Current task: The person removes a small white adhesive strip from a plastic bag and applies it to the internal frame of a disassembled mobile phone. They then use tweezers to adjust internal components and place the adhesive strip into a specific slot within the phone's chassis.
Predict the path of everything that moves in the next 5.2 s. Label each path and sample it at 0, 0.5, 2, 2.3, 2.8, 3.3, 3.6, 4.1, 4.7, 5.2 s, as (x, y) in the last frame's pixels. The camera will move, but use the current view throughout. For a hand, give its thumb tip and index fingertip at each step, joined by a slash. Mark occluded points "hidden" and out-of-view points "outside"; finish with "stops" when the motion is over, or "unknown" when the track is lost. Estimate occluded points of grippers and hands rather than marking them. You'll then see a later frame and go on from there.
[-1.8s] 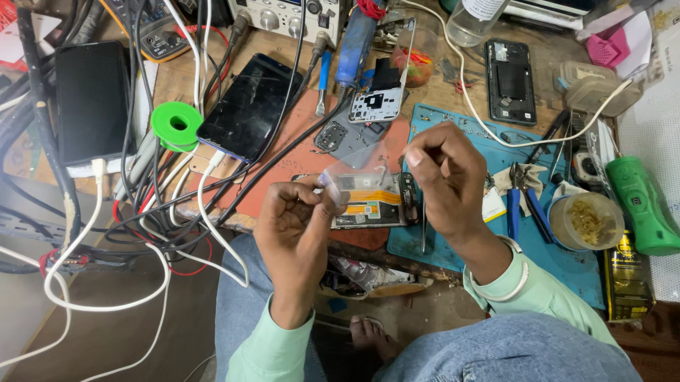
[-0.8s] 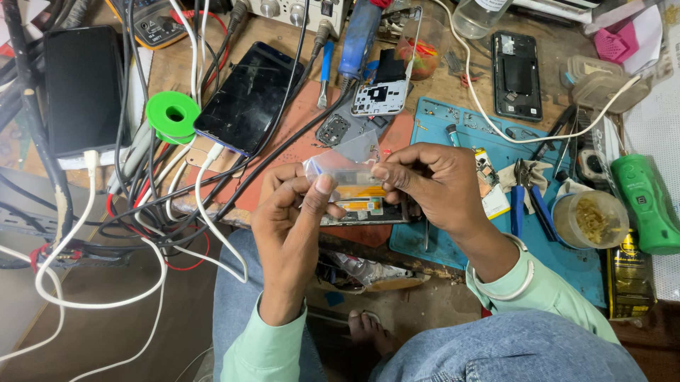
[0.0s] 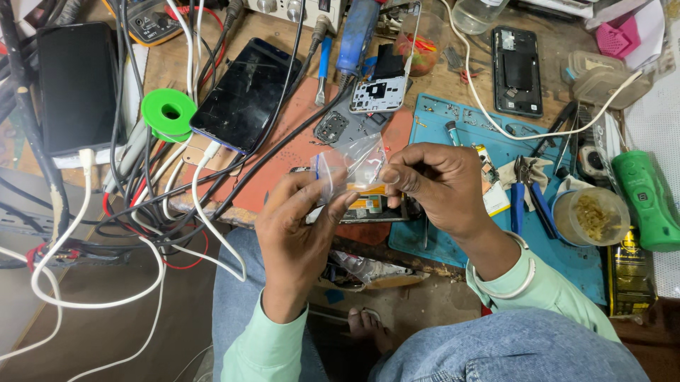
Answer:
small clear zip bag with blue seal: (351, 167) (346, 160) (346, 159) (354, 159) (361, 160) (362, 164) (360, 170) (358, 174) (357, 179) (358, 179)
left hand: (351, 198)/(337, 169) (348, 206)/(339, 169) (336, 191)/(329, 161) (339, 193)/(335, 166) (322, 193)/(332, 179) (346, 198)/(342, 179) (347, 200)/(340, 182) (351, 199)/(345, 187) (353, 201)/(346, 186) (355, 203)/(350, 186)
right hand: (392, 174)/(386, 175) (381, 173)/(370, 152) (392, 158)/(381, 151) (383, 163)/(374, 162) (388, 164)/(380, 159) (385, 171)/(376, 168) (381, 180)/(371, 175) (379, 186)/(371, 175) (381, 187)/(370, 175) (383, 185)/(372, 169)

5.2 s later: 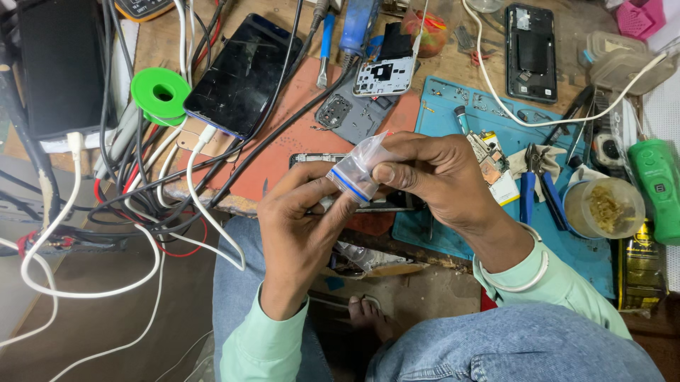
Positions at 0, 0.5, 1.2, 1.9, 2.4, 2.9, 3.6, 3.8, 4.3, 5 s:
small clear zip bag with blue seal: (360, 168) (358, 155) (400, 109) (549, 119) stops
thin flex strip with white adhesive backing: hidden hidden (339, 156) (344, 162) (359, 152) (367, 140) (377, 171) (381, 181) (371, 182) (382, 177)
left hand: (357, 192)/(351, 174) (350, 186)/(346, 171) (323, 178)/(321, 166) (325, 181)/(324, 175) (329, 182)/(325, 176) (288, 148)/(281, 142) (304, 161)/(316, 169) (334, 174)/(356, 190) (347, 185)/(357, 190) (365, 191)/(367, 173)
right hand: (386, 174)/(375, 156) (397, 154)/(378, 152) (452, 109)/(434, 113) (374, 162)/(369, 141) (380, 159)/(376, 152) (387, 149)/(386, 142) (390, 158)/(392, 144) (393, 188)/(395, 174) (387, 200)/(402, 154) (391, 192)/(393, 163)

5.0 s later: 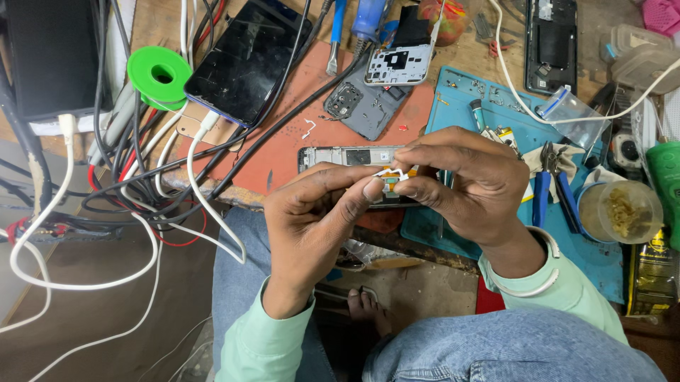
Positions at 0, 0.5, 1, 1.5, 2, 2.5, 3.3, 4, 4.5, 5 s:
thin flex strip with white adhesive backing: (392, 173) (403, 172) (395, 177) (403, 171) (410, 165) (406, 165) (404, 167) (406, 166) stops
left hand: (375, 187)/(377, 168) (388, 196)/(396, 187) (382, 190)/(378, 170) (388, 185)/(384, 170) (380, 188)/(384, 179) (379, 194)/(385, 186) (378, 195)/(382, 189) (381, 197)/(384, 182) (385, 193)/(387, 180) (385, 194)/(388, 175)
right hand: (402, 188)/(405, 158) (408, 184)/(407, 161) (417, 168)/(416, 153) (397, 184)/(401, 167) (404, 183)/(400, 170) (411, 186)/(407, 179) (408, 189)/(406, 180) (412, 185)/(408, 180) stops

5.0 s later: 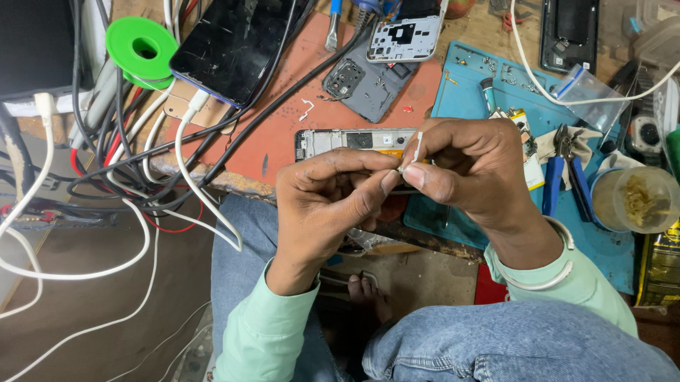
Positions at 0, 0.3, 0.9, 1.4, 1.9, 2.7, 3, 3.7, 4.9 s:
left hand: (388, 181)/(390, 161) (393, 182)/(394, 164) (389, 183)/(393, 166) (389, 183)/(392, 169) (388, 182)/(393, 166) (387, 182)/(393, 168) (386, 183)/(391, 167) (384, 162)/(375, 148) (376, 161)/(374, 144)
right hand: (417, 170)/(413, 171) (420, 170)/(416, 169) (422, 178)/(416, 174) (420, 177)/(416, 173) (422, 177)/(416, 172) (419, 176)/(416, 172) (420, 176)/(415, 174) (410, 166)/(400, 160) (412, 148)/(404, 130)

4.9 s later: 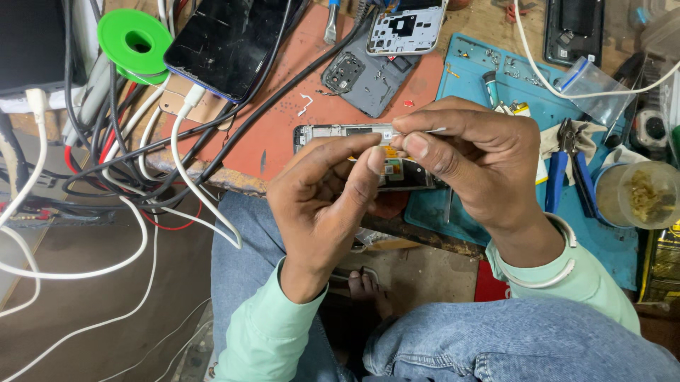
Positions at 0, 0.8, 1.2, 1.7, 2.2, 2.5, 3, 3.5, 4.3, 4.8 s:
thin flex strip with white adhesive backing: (416, 135) (394, 152) (385, 147) (395, 149) (399, 143) (399, 147) (407, 161) (391, 148) (388, 148) (396, 155)
left hand: (377, 157)/(374, 139) (379, 162)/(388, 149) (373, 160)/(370, 146) (386, 160)/(379, 149) (388, 159)/(375, 151) (387, 176)/(370, 161) (391, 177)/(387, 168) (384, 158)/(366, 151) (385, 160)/(375, 149) (356, 171)/(346, 166)
right hand: (413, 143)/(405, 126) (407, 164)/(402, 143) (403, 173)/(410, 129) (404, 161)/(404, 144) (420, 142)/(412, 134) (426, 141)/(418, 137) (428, 164)/(411, 148) (411, 155)/(408, 151) (406, 166)/(404, 148) (418, 159)/(416, 153)

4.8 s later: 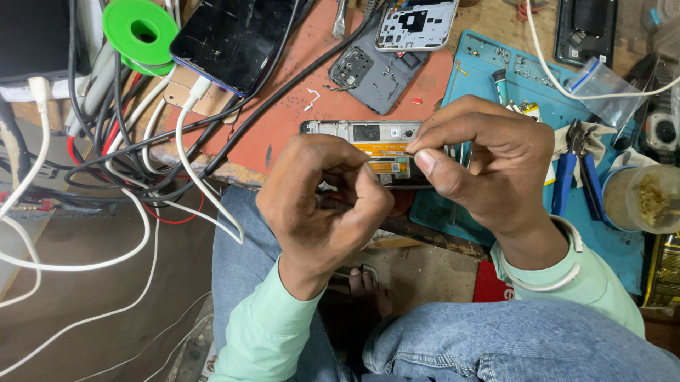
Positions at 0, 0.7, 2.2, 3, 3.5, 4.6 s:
phone chassis with orange ribbon cables: (376, 152) (376, 152) (376, 152) (376, 152) (376, 156) (394, 141)
thin flex strip with white adhesive backing: (403, 153) (402, 153) (400, 193) (392, 143) (382, 113) (426, 86)
left hand: (361, 169)/(352, 163) (396, 162)/(386, 142) (407, 210)/(400, 191) (362, 201)/(339, 105) (358, 200)/(314, 116) (365, 179)/(352, 97)
right hand: (425, 158)/(423, 151) (422, 158)/(417, 153) (417, 201)/(406, 181) (415, 156)/(413, 146) (401, 126)/(404, 108) (435, 103)/(439, 104)

